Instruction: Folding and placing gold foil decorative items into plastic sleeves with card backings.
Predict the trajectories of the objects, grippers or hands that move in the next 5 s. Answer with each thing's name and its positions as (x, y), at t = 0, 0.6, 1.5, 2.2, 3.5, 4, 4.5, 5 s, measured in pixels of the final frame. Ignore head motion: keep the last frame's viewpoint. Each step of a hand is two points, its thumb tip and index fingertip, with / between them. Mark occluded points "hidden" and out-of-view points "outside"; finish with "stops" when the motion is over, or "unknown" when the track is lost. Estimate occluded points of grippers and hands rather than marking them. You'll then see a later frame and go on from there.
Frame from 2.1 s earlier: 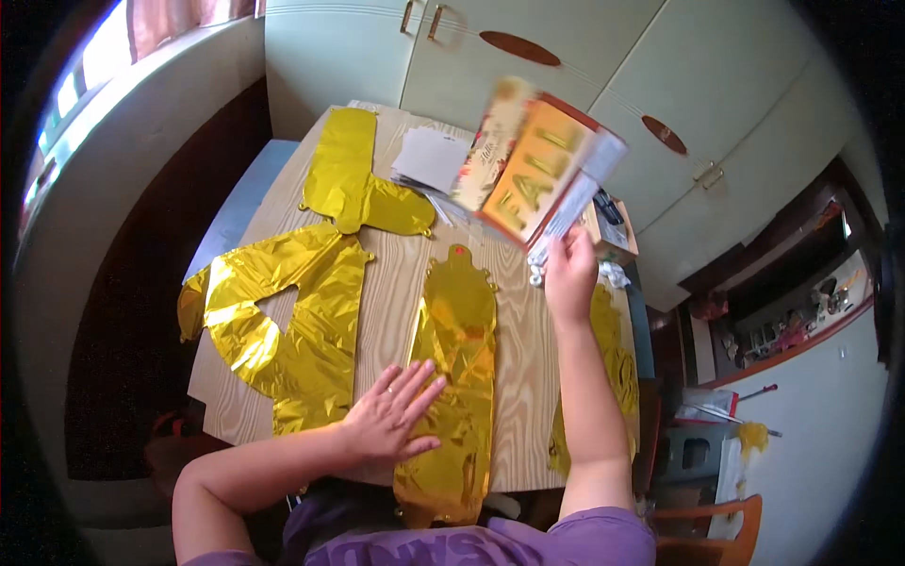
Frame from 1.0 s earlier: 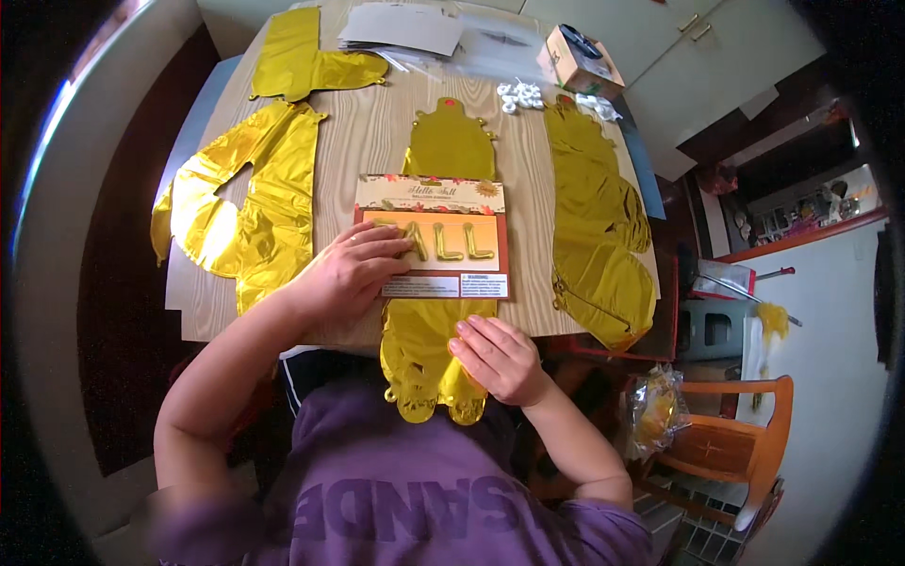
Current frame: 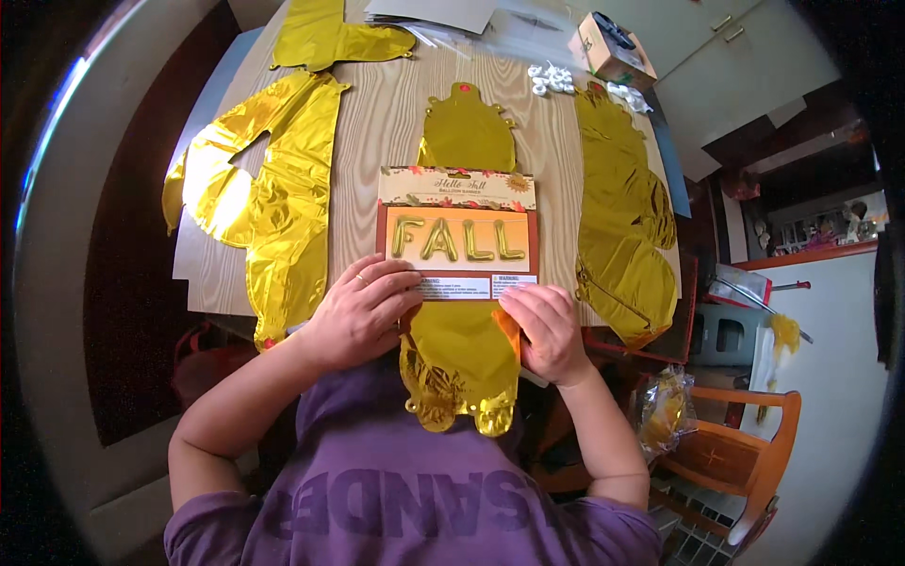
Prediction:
FALL printed backing card: (457, 235) (456, 230) (442, 254) (492, 254) (475, 283) (472, 286) (472, 291) (465, 304)
long gold foil letter balloon: (462, 269) (460, 232) (443, 236) (461, 239) (480, 259) (477, 262) (479, 268) (477, 276)
left hand: (399, 323)/(421, 294) (400, 280)/(394, 248) (393, 365)/(428, 328) (421, 288)/(376, 212) (409, 338)/(411, 346) (405, 340)/(411, 345) (403, 339)/(411, 347) (390, 345)/(397, 341)
right hand: (507, 322)/(504, 298) (511, 282)/(525, 230) (459, 330)/(460, 308) (510, 320)/(501, 313) (529, 348)/(530, 334) (517, 347)/(503, 359) (523, 350)/(518, 341) (518, 362)/(505, 361)

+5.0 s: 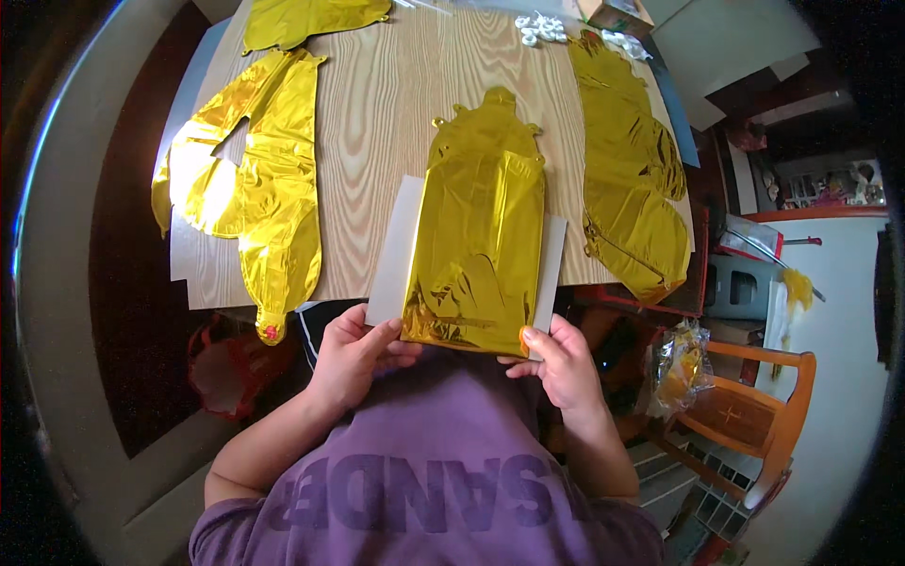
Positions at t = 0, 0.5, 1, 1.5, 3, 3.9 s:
FALL printed backing card: (468, 267) (466, 275) (465, 272) (462, 272) (453, 173) (454, 200)
long gold foil letter balloon: (478, 238) (477, 239) (474, 236) (473, 235) (471, 127) (461, 169)
left hand: (394, 317)/(401, 312) (407, 324)/(410, 319) (404, 324)/(406, 316) (405, 324)/(405, 314) (397, 241)/(392, 228) (479, 330)/(504, 252)
right hand: (528, 325)/(514, 324) (532, 324)/(515, 322) (528, 329)/(514, 328) (517, 342)/(508, 341) (526, 241)/(530, 240) (529, 229)/(539, 235)

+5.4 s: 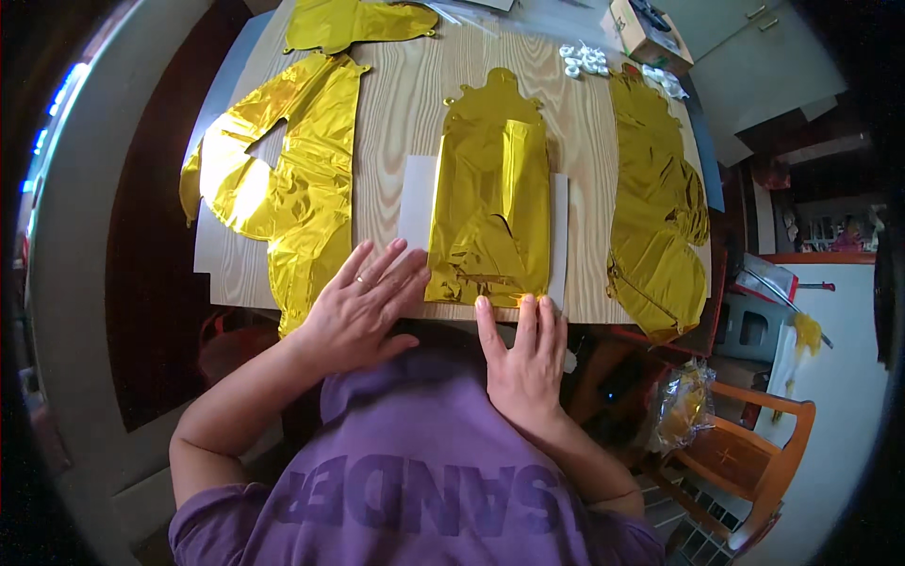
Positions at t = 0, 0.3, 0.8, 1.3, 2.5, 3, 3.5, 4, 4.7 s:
FALL printed backing card: (484, 235) (484, 235) (487, 232) (486, 231) (485, 241) (489, 233) (482, 232) (479, 237) (553, 251)
long gold foil letter balloon: (492, 201) (494, 198) (496, 194) (496, 196) (494, 200) (504, 194) (493, 197) (492, 204) (475, 206)
left hand: (410, 344)/(425, 267) (447, 352)/(475, 279) (433, 345)/(468, 270) (449, 170)/(469, 108) (518, 215)/(558, 195) (517, 260)/(537, 182) (516, 320)/(517, 236) (493, 330)/(505, 252) (455, 297)/(472, 251)
right hand: (499, 339)/(485, 298) (495, 341)/(486, 296) (461, 339)/(453, 299) (458, 334)/(444, 295) (449, 336)/(443, 296) (469, 341)/(454, 305) (558, 206)/(569, 173) (547, 199)/(549, 185) (618, 195)/(614, 192)

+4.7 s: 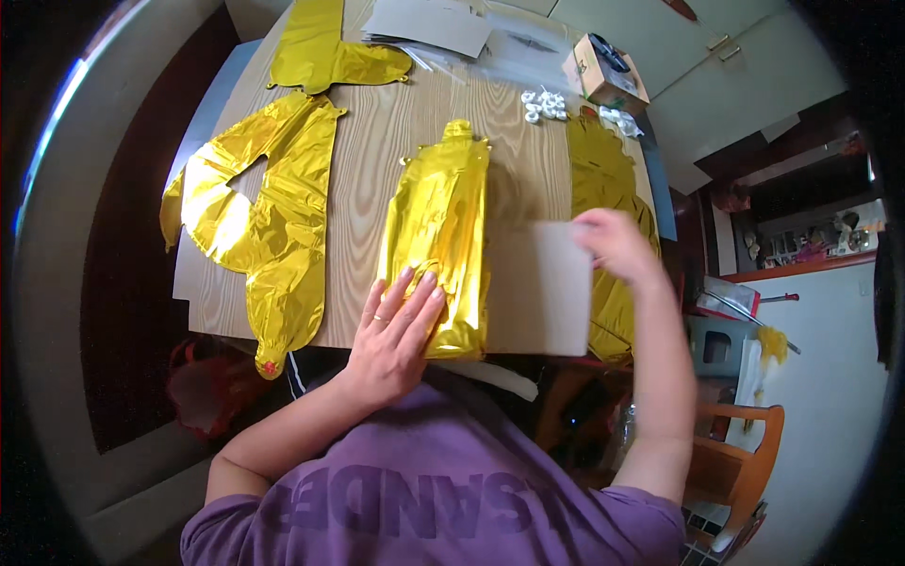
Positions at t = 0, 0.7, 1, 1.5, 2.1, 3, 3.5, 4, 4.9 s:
FALL printed backing card: (512, 287) (448, 325) (450, 324) (451, 327) (437, 406) (424, 460) (448, 359) (455, 304) (462, 305)
long gold foil letter balloon: (440, 248) (454, 264) (457, 267) (460, 276) (444, 355) (428, 460) (448, 341) (458, 289) (469, 292)
left hand: (422, 331)/(437, 289) (438, 353)/(434, 278) (437, 362)/(435, 284) (381, 351)/(369, 308) (402, 388)/(408, 373) (380, 439)/(375, 415) (396, 293)/(375, 295) (461, 318)/(456, 245) (450, 332)/(442, 248)
right hand: (573, 234)/(569, 231) (457, 330)/(481, 270) (469, 337)/(493, 277) (514, 361)/(500, 353) (504, 376)/(497, 347) (499, 452)/(500, 439) (504, 290)/(502, 293) (514, 256)/(535, 233) (540, 271)/(554, 218)

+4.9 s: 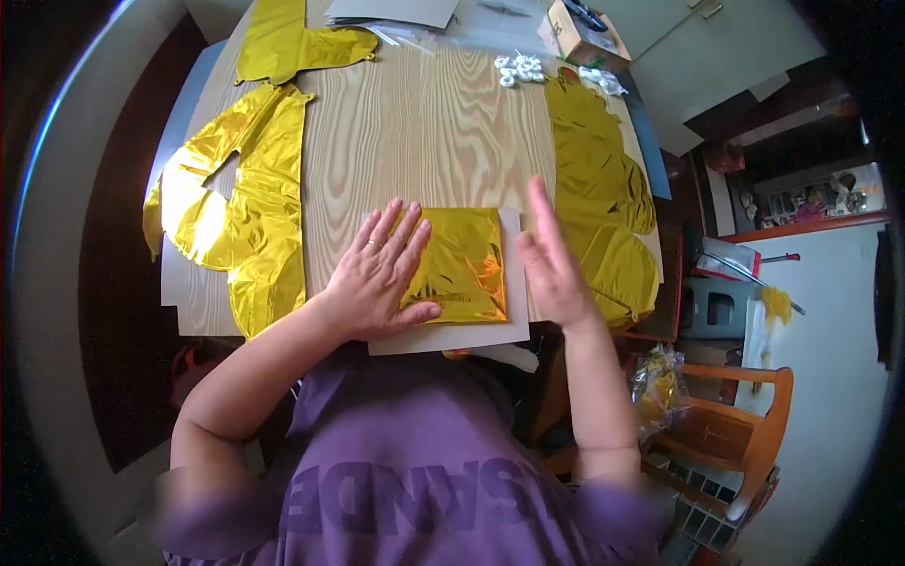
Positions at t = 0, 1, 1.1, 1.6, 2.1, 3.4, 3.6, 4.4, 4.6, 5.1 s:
FALL printed backing card: (447, 280) (446, 278) (444, 278) (451, 282) (454, 308) (435, 316) stops
long gold foil letter balloon: (452, 266) (449, 263) (447, 264) (457, 270) (455, 296) (433, 305) stops
left hand: (437, 309)/(421, 223) (438, 271)/(440, 213) (455, 280)/(466, 222) (458, 265)/(471, 217) (460, 273)/(470, 218) (464, 255)/(457, 255) (467, 254)/(468, 233) (488, 308)/(492, 307) (487, 308)/(491, 307) (477, 297)/(486, 293)
right hand: (523, 236)/(535, 180) (497, 320)/(494, 301) (497, 321)/(494, 301) (520, 333)/(541, 326) (504, 341)/(502, 338) (497, 342)/(509, 334) (497, 341)/(509, 333) (496, 338)/(507, 326) (495, 337)/(506, 324) (496, 338)/(498, 339)

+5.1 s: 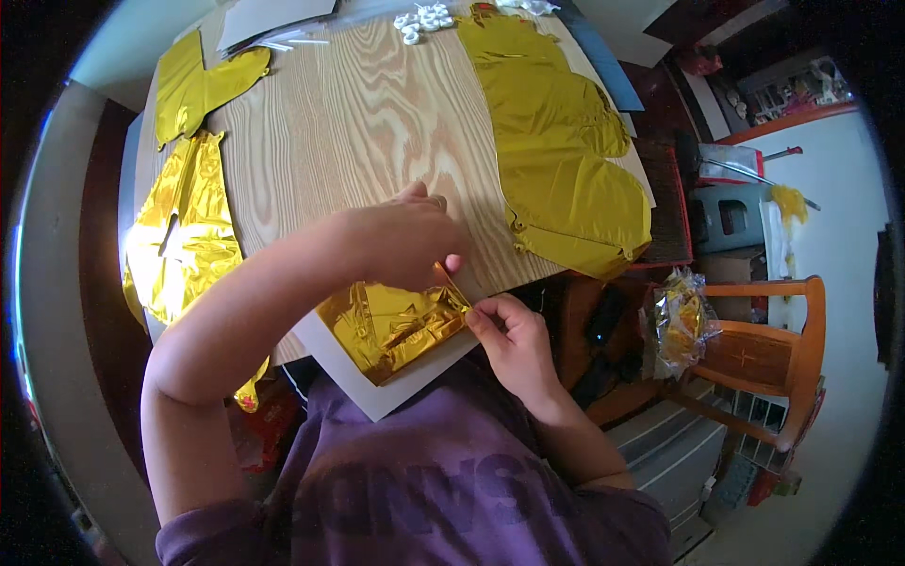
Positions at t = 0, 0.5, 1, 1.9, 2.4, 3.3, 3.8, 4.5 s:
left hand: (433, 280)/(441, 273) (433, 262)/(429, 253) (435, 319)/(450, 281) (458, 288)/(454, 278) (450, 287)/(456, 284) (447, 303)/(458, 291) (437, 279)/(439, 271) (440, 276)/(444, 256)
right hand: (468, 317)/(474, 316) (471, 310)/(476, 312) (474, 306)/(479, 310) (474, 306)/(479, 307) (474, 307)/(479, 305) (471, 312)/(478, 307) (468, 312)/(477, 308) (472, 306)/(488, 298)

